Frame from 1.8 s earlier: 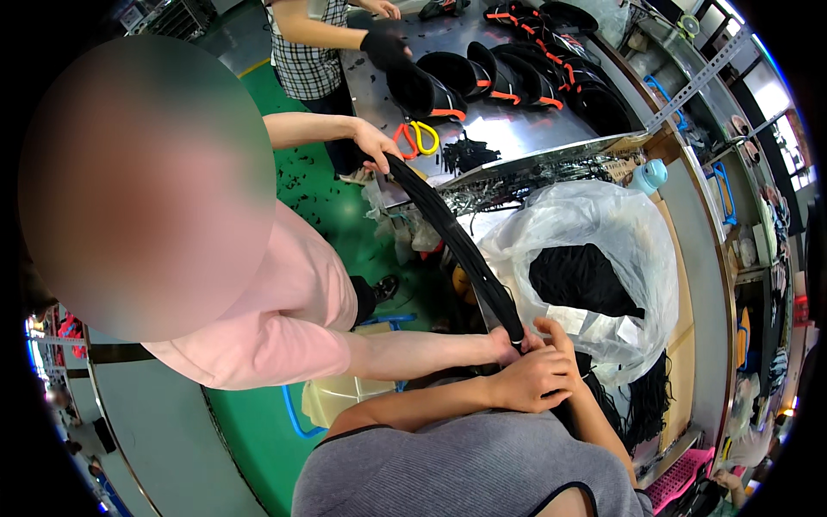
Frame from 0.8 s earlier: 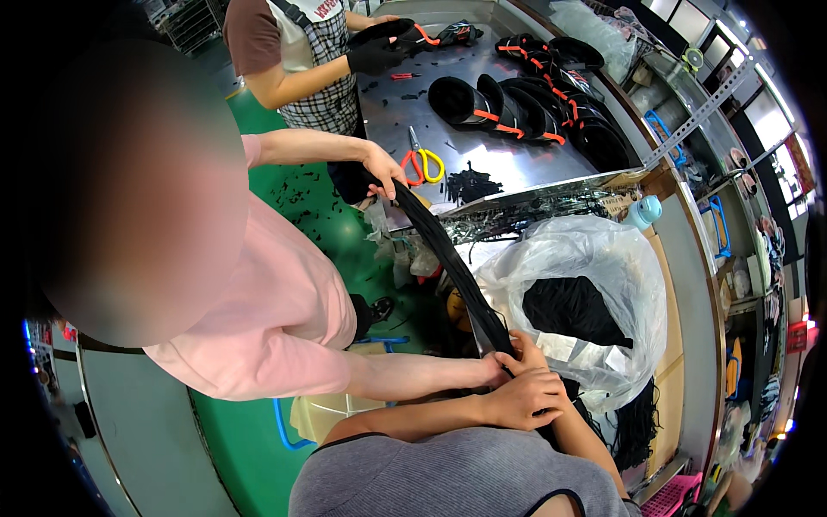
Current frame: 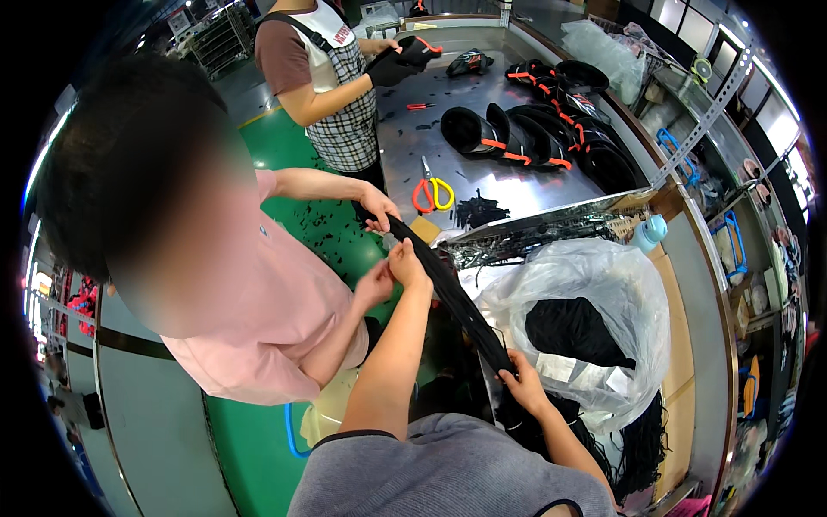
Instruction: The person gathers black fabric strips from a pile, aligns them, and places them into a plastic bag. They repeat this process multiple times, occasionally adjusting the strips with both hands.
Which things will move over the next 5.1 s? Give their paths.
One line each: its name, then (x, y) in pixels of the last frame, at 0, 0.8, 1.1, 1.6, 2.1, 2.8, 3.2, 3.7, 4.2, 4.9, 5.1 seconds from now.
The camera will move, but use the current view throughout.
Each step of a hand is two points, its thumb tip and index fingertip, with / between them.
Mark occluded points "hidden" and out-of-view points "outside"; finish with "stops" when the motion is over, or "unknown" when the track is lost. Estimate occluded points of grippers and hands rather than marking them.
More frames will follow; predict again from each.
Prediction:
thin tied bundle of black laces: (452, 295) (455, 298) (462, 313) (460, 302) (457, 292) (456, 304) (447, 309) (446, 302) (448, 298) (457, 310) (504, 369)
left hand: (405, 239)/(404, 242) (361, 200)/(366, 205) (413, 63)/(421, 84) (374, 137)/(380, 147) (395, 203)/(398, 204) (505, 401)/(506, 397) (504, 405)/(506, 401) (497, 398)/(499, 396) (499, 398)/(500, 396) (493, 399)/(495, 397) (486, 394)/(488, 391)

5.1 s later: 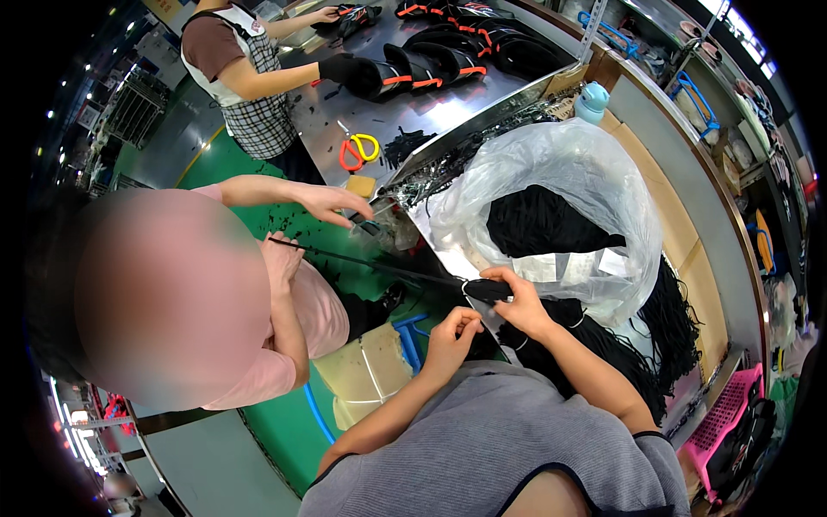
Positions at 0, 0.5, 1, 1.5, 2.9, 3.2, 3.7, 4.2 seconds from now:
thin tied bundle of black laces: (481, 290) (472, 304) (477, 297) (508, 308) (582, 363) (578, 376) (591, 383) (609, 360)
left hand: (474, 322)/(475, 318) (470, 320)/(458, 299) (487, 310)/(482, 303) (508, 323)/(504, 318) (573, 341)/(576, 328) (602, 334)/(595, 332) (624, 342)/(617, 344) (613, 351)/(628, 303)
right hand: (486, 297)/(484, 273) (497, 300)/(497, 288) (504, 300)/(502, 286) (528, 311)/(524, 298) (629, 341)/(602, 319) (614, 377)/(587, 378) (640, 367)/(609, 351) (656, 366)/(641, 328)

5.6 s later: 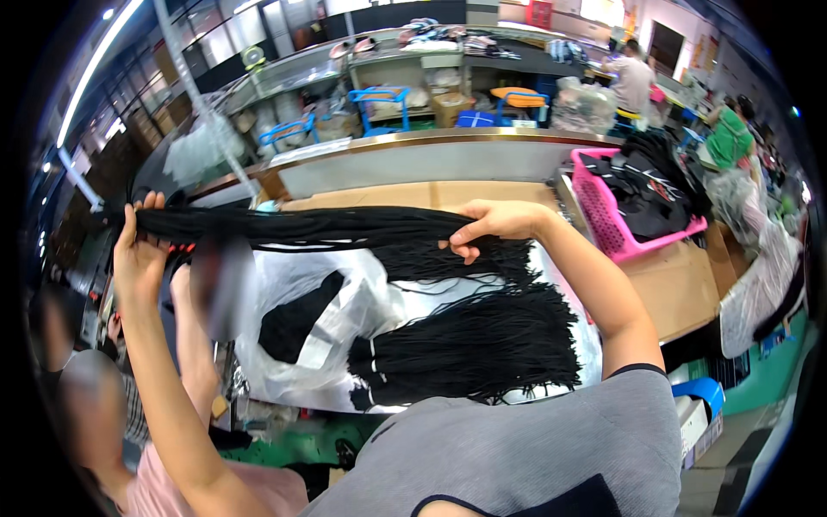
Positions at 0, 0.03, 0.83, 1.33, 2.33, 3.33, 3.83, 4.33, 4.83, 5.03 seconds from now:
thin tied bundle of black laces: (317, 227) (330, 225) (468, 337) (400, 349) stops
thick tied bundle of black laces: (295, 321) (295, 321) (295, 321) (295, 321) (344, 307) (253, 288) (241, 292) (258, 298) (281, 284) (285, 286)
translucent white plastic bag: (323, 323) (323, 323) (323, 323) (323, 323) (287, 274) (228, 295) stops
left hand: (127, 211)/(138, 204) (133, 211)/(144, 205) (365, 354)/(370, 350) (305, 348)/(300, 340) (325, 347)/(325, 343) (274, 281)/(264, 258) (243, 274)/(222, 259) (247, 280)/(220, 258) (283, 286)/(244, 247) (266, 282)/(245, 255)
right hand: (453, 243)/(446, 247) (458, 244)/(451, 249) (589, 328)/(585, 315) (385, 320)/(371, 309) (340, 257)/(341, 249) (270, 239)/(249, 232) (246, 262)/(210, 249) (301, 279)/(292, 238) (255, 252)/(253, 243) (269, 231)/(261, 236)

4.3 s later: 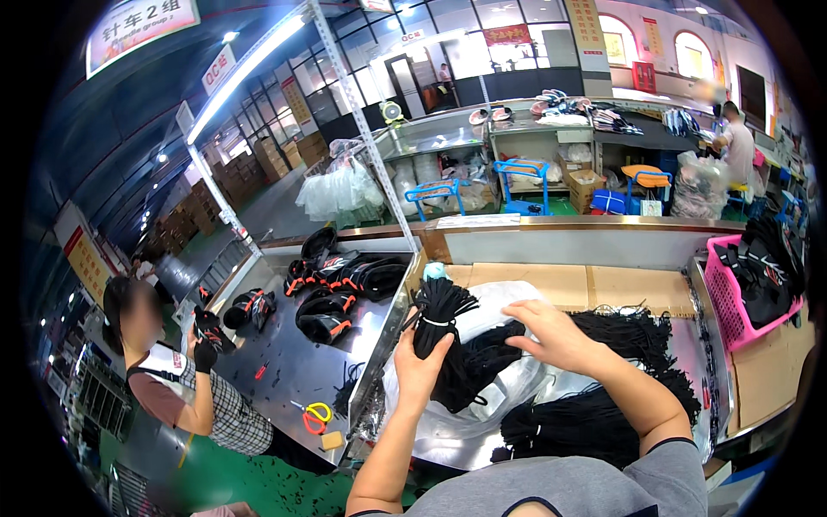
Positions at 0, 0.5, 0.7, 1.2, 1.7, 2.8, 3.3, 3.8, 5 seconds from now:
thick tied bundle of black laces: (446, 355) (481, 347) (485, 349) (481, 358) (482, 354) (481, 348) (501, 340) (492, 342) (470, 236)
left hand: (450, 337)/(418, 310) (488, 350)/(456, 306) (472, 344)/(453, 314) (473, 340)/(468, 330) (460, 331)/(455, 324) (474, 326)/(452, 296) (508, 344)/(481, 303) (484, 346)/(456, 300) (479, 352)/(465, 323)
right hand: (510, 347)/(506, 307) (473, 315)/(465, 304) (489, 298)/(475, 300) (489, 301)/(466, 306) (495, 305)/(472, 305) (468, 344)/(473, 318) (491, 342)/(497, 331) (483, 342)/(484, 330) (467, 144)/(464, 146)

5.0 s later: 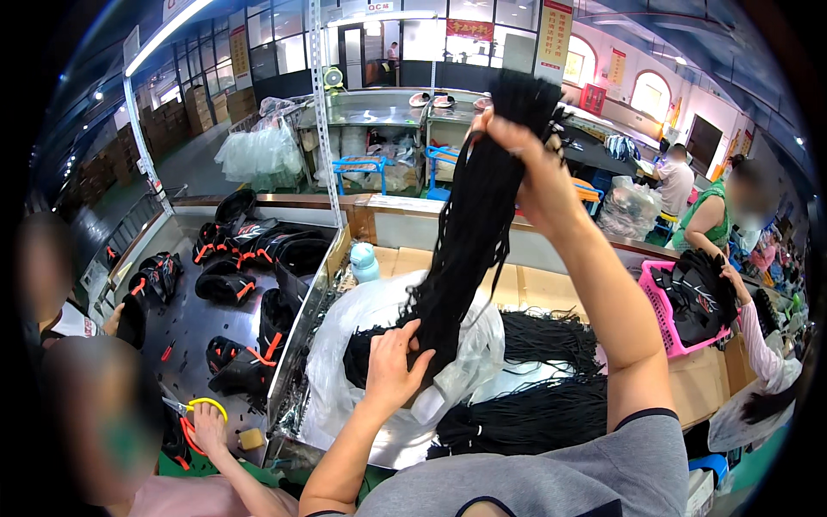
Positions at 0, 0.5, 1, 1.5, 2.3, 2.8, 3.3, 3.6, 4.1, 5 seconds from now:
thick tied bundle of black laces: (472, 233) (535, 170) (549, 167) (559, 163) (666, 242) (661, 251) (678, 231) (679, 224) (695, 239) (663, 320)
left hand: (428, 355)/(416, 323) (408, 361)/(402, 339) (478, 340)/(457, 280) (425, 385)/(423, 360) (608, 311)/(633, 256) (641, 332)/(645, 282) (687, 292)/(686, 229) (676, 289)/(681, 251) (655, 354)/(651, 345) (699, 183)/(689, 191)
right hand: (496, 123)/(482, 124) outside outside outside (678, 122)/(662, 108) (690, 123)/(669, 97) (686, 116)/(671, 106) (687, 118)/(675, 115) (717, 118)/(693, 105) (703, 250)/(686, 217)

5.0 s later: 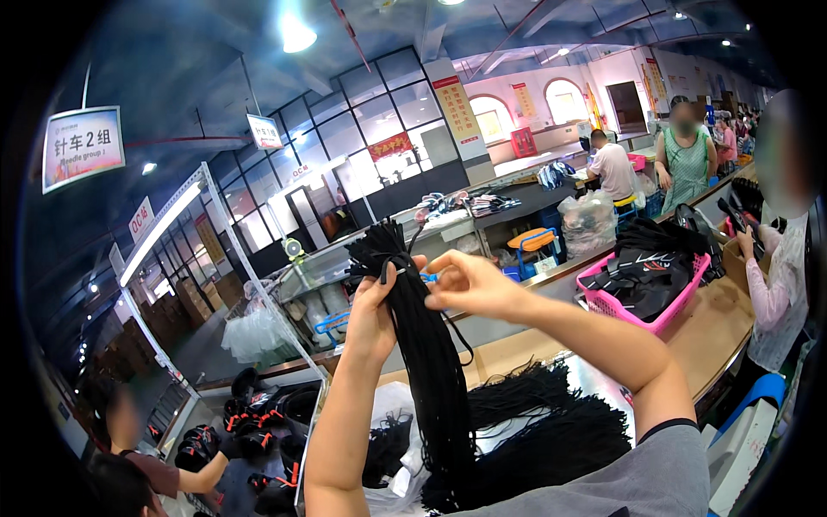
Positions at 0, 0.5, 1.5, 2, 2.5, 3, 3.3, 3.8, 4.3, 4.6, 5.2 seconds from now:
thick tied bundle of black laces: (430, 362) (427, 344) (372, 360) (379, 336) (449, 305) (452, 298) (441, 323) (536, 306) (570, 354) (578, 349) (574, 355)
left hand: (381, 262)/(407, 261) (357, 268)/(385, 255) (302, 263)/(327, 261) (339, 235)/(340, 233) (434, 212)/(419, 202) (397, 192)/(411, 203) (362, 186)/(375, 195) (506, 237)/(485, 208) (532, 247)/(521, 243) (553, 241)/(551, 236) (530, 237)/(515, 226)
right hand: (428, 296)/(428, 275) (475, 325)/(465, 330) (562, 396)/(558, 410) (564, 425)/(558, 419) (452, 381)/(447, 337) (522, 453)/(517, 431) (525, 457)/(518, 434) (532, 338)/(555, 278) (535, 291)/(501, 273) (541, 308)/(506, 282) (558, 323)/(512, 304)

